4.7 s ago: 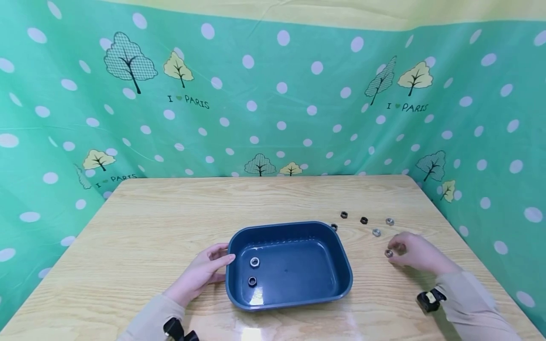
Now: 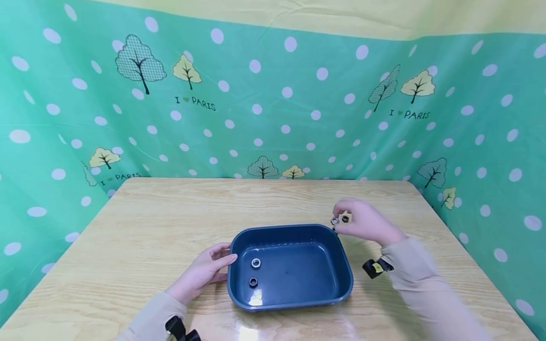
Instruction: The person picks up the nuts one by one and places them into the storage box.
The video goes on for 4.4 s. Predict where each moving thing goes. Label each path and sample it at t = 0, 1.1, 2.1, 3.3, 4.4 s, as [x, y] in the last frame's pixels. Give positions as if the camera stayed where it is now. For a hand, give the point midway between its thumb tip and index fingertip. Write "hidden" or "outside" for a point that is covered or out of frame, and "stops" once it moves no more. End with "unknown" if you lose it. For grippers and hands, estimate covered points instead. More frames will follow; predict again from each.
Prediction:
small silver hex nut: [334, 222] [276, 225] [264, 248] [267, 266] [270, 272]
right hand: [334, 225] [272, 230] [260, 253] [265, 270] [268, 277]

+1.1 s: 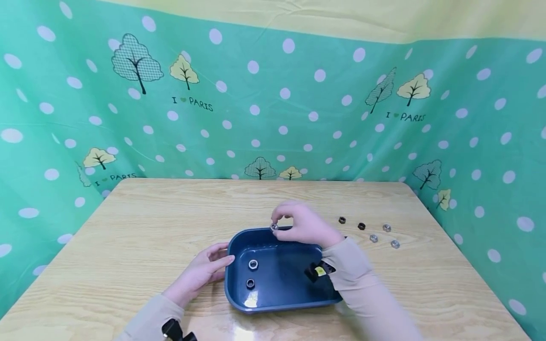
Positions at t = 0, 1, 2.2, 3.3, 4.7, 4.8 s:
small silver hex nut: [274, 226] [262, 249] [264, 267] [267, 273] stops
right hand: [269, 231] [258, 254] [262, 271] [266, 278] [263, 265] [263, 264]

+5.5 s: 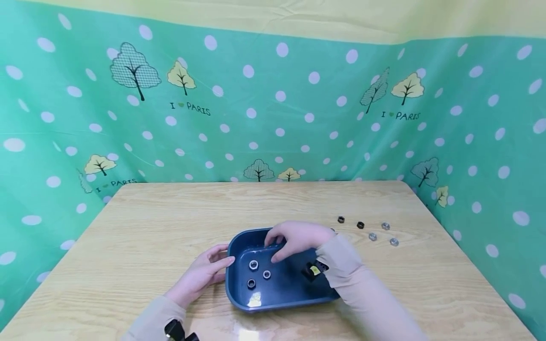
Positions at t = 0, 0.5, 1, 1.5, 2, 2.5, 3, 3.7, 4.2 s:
right hand: [265, 256] [286, 244] [312, 240] [335, 242] [356, 241] [367, 245] [379, 244] [391, 241] [395, 243]

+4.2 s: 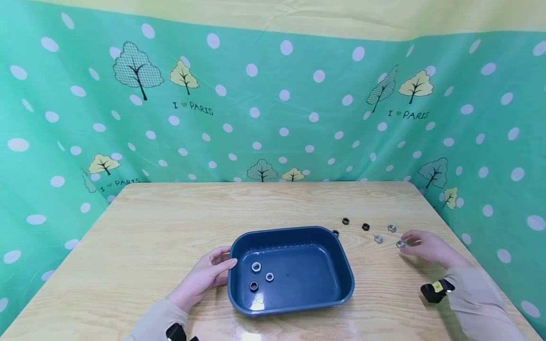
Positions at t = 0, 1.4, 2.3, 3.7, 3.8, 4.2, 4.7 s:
silver hex nut: [400, 244] [400, 245] [401, 246] [399, 235] [397, 233] [392, 229] [385, 225]
right hand: [401, 246] [402, 249] [403, 251] [399, 241] [398, 240] [391, 234] [384, 230]

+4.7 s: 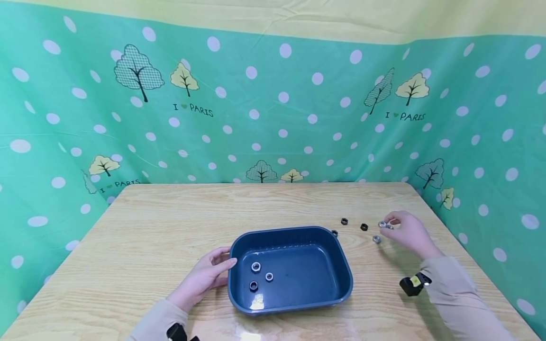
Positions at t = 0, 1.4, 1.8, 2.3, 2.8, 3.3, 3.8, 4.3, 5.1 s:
silver hex nut: [382, 224] [350, 213] [332, 209] [307, 211] [280, 217] [265, 237] [265, 253] [267, 260] [268, 262]
right hand: [382, 229] [350, 217] [330, 213] [304, 214] [277, 221] [263, 240] [261, 258] [264, 265] [266, 267]

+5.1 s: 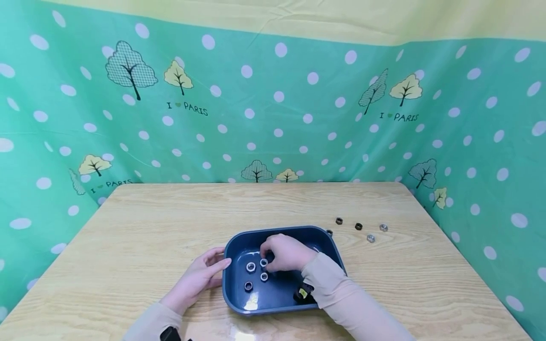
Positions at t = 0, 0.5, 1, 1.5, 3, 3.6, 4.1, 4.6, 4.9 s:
right hand: [262, 268] [262, 266] [262, 266] [263, 266] [260, 266] [260, 260] [261, 256] [276, 243] [289, 237]

